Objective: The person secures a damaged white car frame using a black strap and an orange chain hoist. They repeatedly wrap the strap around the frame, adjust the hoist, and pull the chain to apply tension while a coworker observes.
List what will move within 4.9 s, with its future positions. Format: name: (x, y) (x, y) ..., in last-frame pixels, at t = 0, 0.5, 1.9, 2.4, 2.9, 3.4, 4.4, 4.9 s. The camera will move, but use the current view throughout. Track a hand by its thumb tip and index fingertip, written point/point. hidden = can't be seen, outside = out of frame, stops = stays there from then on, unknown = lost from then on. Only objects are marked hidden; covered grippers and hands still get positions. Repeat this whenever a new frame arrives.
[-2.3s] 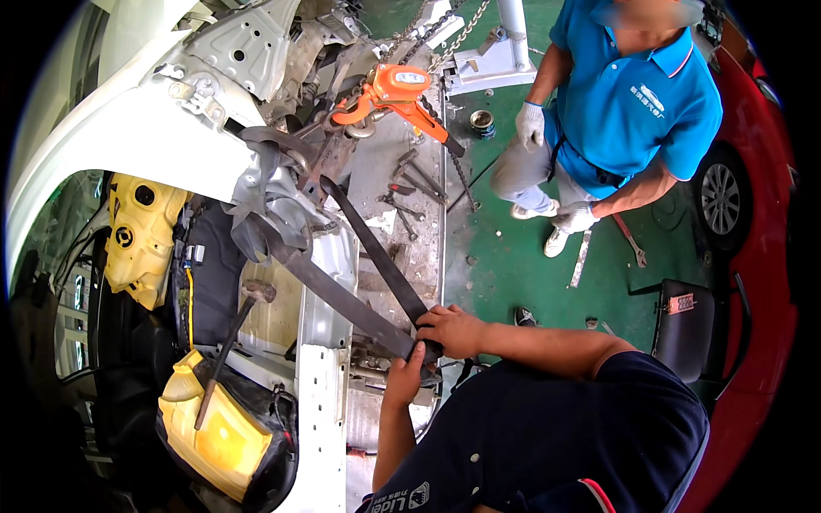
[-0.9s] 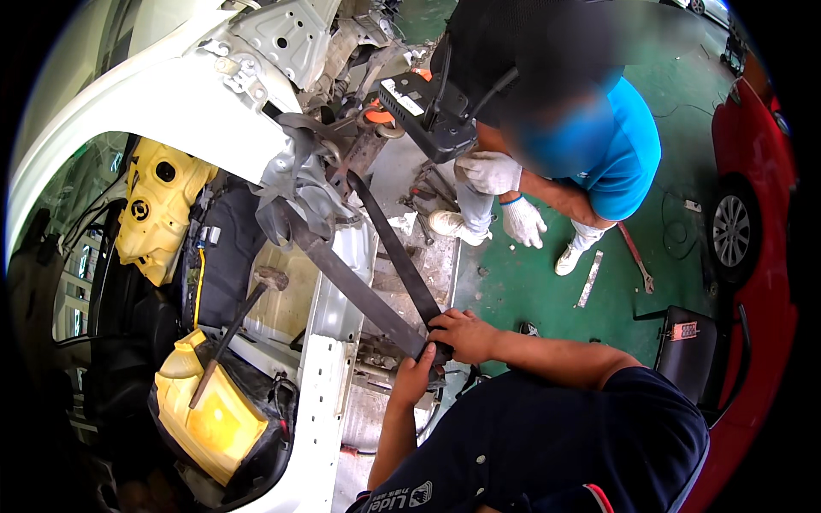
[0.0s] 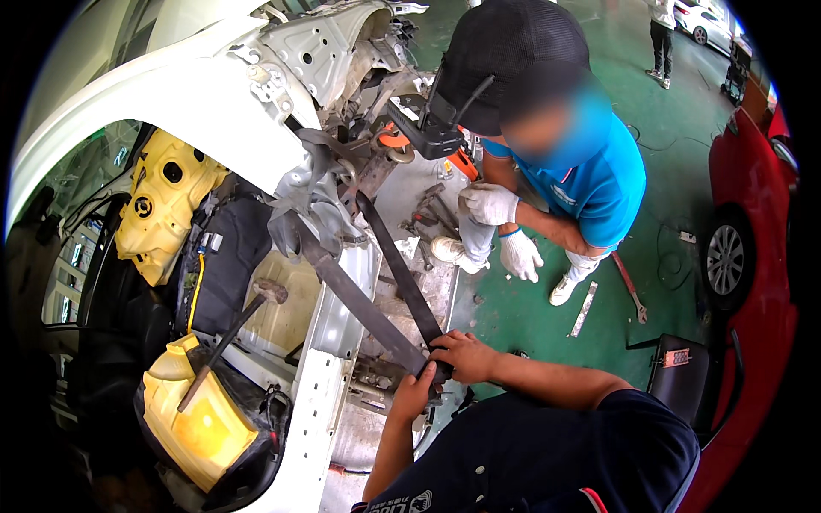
black strap: (363, 308) (363, 309) (369, 308) (334, 260) (334, 240) (359, 283) (380, 287) (356, 282)
left hand: (432, 365)/(438, 379) (429, 366)/(436, 376) (365, 358)/(353, 348) (257, 304)/(254, 320) (280, 305)/(285, 317) (382, 339)/(402, 348) (425, 336)/(429, 337) (406, 349)/(402, 341)
right hand: (454, 371)/(433, 359) (450, 373)/(431, 360) (459, 267)/(455, 273) (509, 222)/(503, 228) (530, 247)/(526, 251) (501, 341)/(490, 346) (441, 297)/(442, 274) (390, 316)/(380, 285)

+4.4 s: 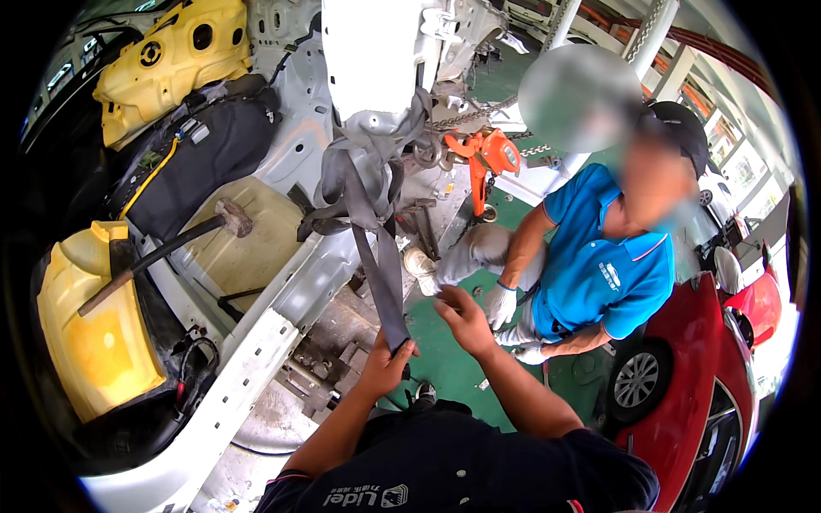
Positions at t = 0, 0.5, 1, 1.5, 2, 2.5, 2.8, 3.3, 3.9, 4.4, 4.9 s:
black strap: (382, 276) (364, 260) (362, 235) (347, 239) (337, 233) (340, 215) (340, 226) (343, 214) (359, 226) stops
left hand: (410, 344)/(411, 345) (392, 351)/(385, 340) (364, 255)/(375, 252) (352, 257)/(361, 266) (343, 253)/(351, 250) (348, 252)/(348, 255) (333, 248)/(317, 236) (349, 255)/(338, 228) (369, 267)/(363, 244) (334, 232)/(337, 216) (312, 219)/(320, 202)
right hand: (436, 312)/(441, 290) (386, 310)/(387, 274) (365, 310)/(367, 288) (375, 298)/(375, 285) (370, 262)/(369, 243) (364, 264)/(352, 243) (351, 240)/(359, 252) (346, 236)/(345, 245) (392, 278)/(393, 275) (422, 243)/(413, 236) (398, 266)/(405, 267)

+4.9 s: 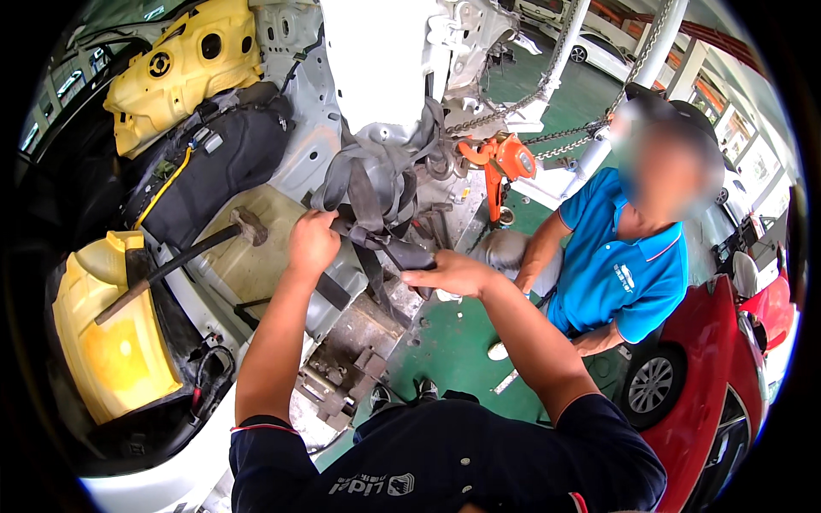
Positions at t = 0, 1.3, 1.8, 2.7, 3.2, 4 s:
left hand: (329, 230)/(335, 212) (334, 221)/(332, 210) (323, 191)/(312, 189) (371, 254)/(397, 269) (359, 252)/(367, 256) (355, 256)/(370, 257)
right hand: (413, 278)/(420, 278) (400, 361)/(387, 360) (430, 394)/(452, 384) (412, 317)/(402, 306) (392, 307)/(390, 303) (383, 249)/(386, 243)

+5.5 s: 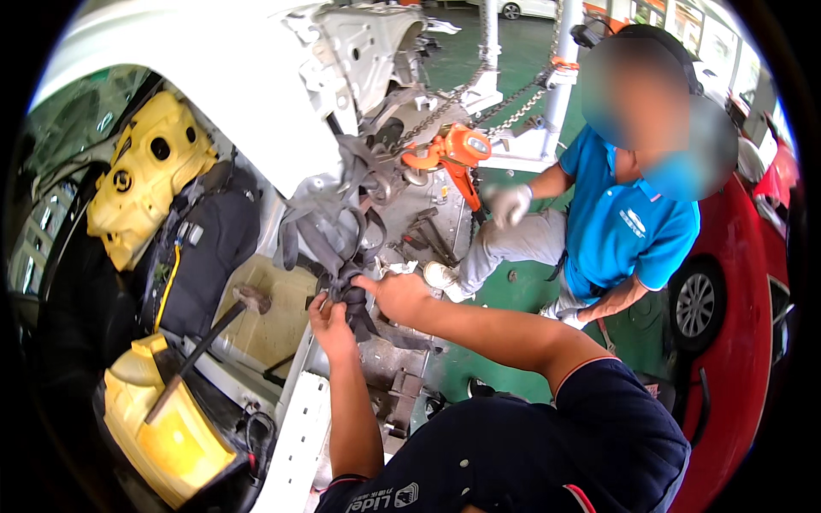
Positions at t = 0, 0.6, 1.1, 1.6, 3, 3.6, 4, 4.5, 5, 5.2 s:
black strap: (341, 280) (337, 274) (338, 274) (332, 280) (314, 292) (319, 304) stops
left hand: (341, 305)/(327, 293) (328, 304)/(323, 290) (337, 308)/(330, 298) (328, 315)/(320, 303) (304, 296)/(298, 282) (295, 317)/(300, 306) (321, 355)/(319, 357) (378, 234)/(381, 237) (391, 186)/(391, 184) (398, 184)/(401, 182)
right hand: (380, 300)/(361, 281) (343, 301)/(339, 297) (336, 296)/(338, 303) (338, 312)/(339, 320) (370, 326)/(365, 307) (470, 299)/(465, 296) (504, 253)/(502, 255) (540, 326)/(539, 327) (561, 315)/(559, 322) (552, 318)/(551, 320)

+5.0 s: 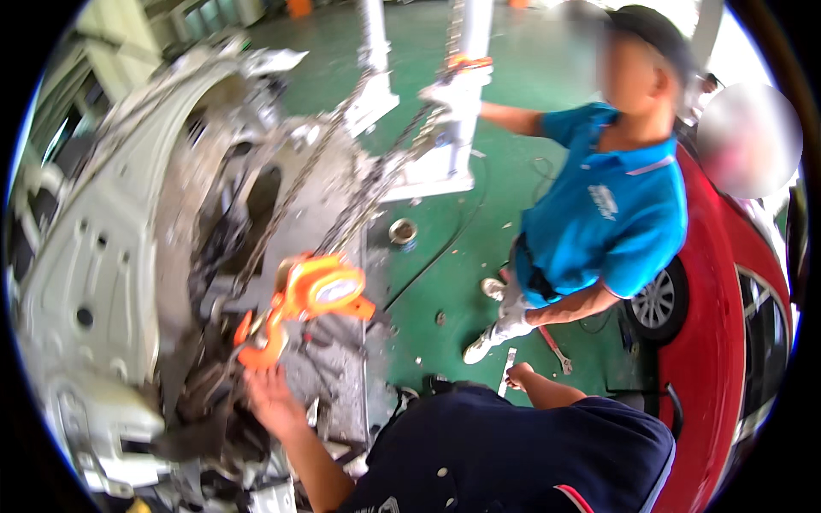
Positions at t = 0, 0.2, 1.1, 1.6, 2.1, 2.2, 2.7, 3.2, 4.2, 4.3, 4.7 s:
left hand: (244, 378)/(249, 356) (252, 370)/(258, 351) (236, 341)/(246, 319) (230, 336)/(242, 311) (224, 337)/(236, 314) (225, 335)/(238, 313) (222, 342)/(233, 317) (224, 339)/(235, 312) (268, 342)/(284, 329) (308, 325)/(317, 315) (659, 289)/(671, 276)
right hand: (507, 372)/(506, 379) (497, 378)/(497, 378) (490, 378)/(492, 379) (503, 392)/(504, 391) (507, 385)/(506, 385) (506, 388)/(506, 389) (501, 392)/(501, 395) (498, 391)/(498, 392) (514, 395)/(512, 392) (516, 394)/(514, 392) (522, 387)/(517, 386)

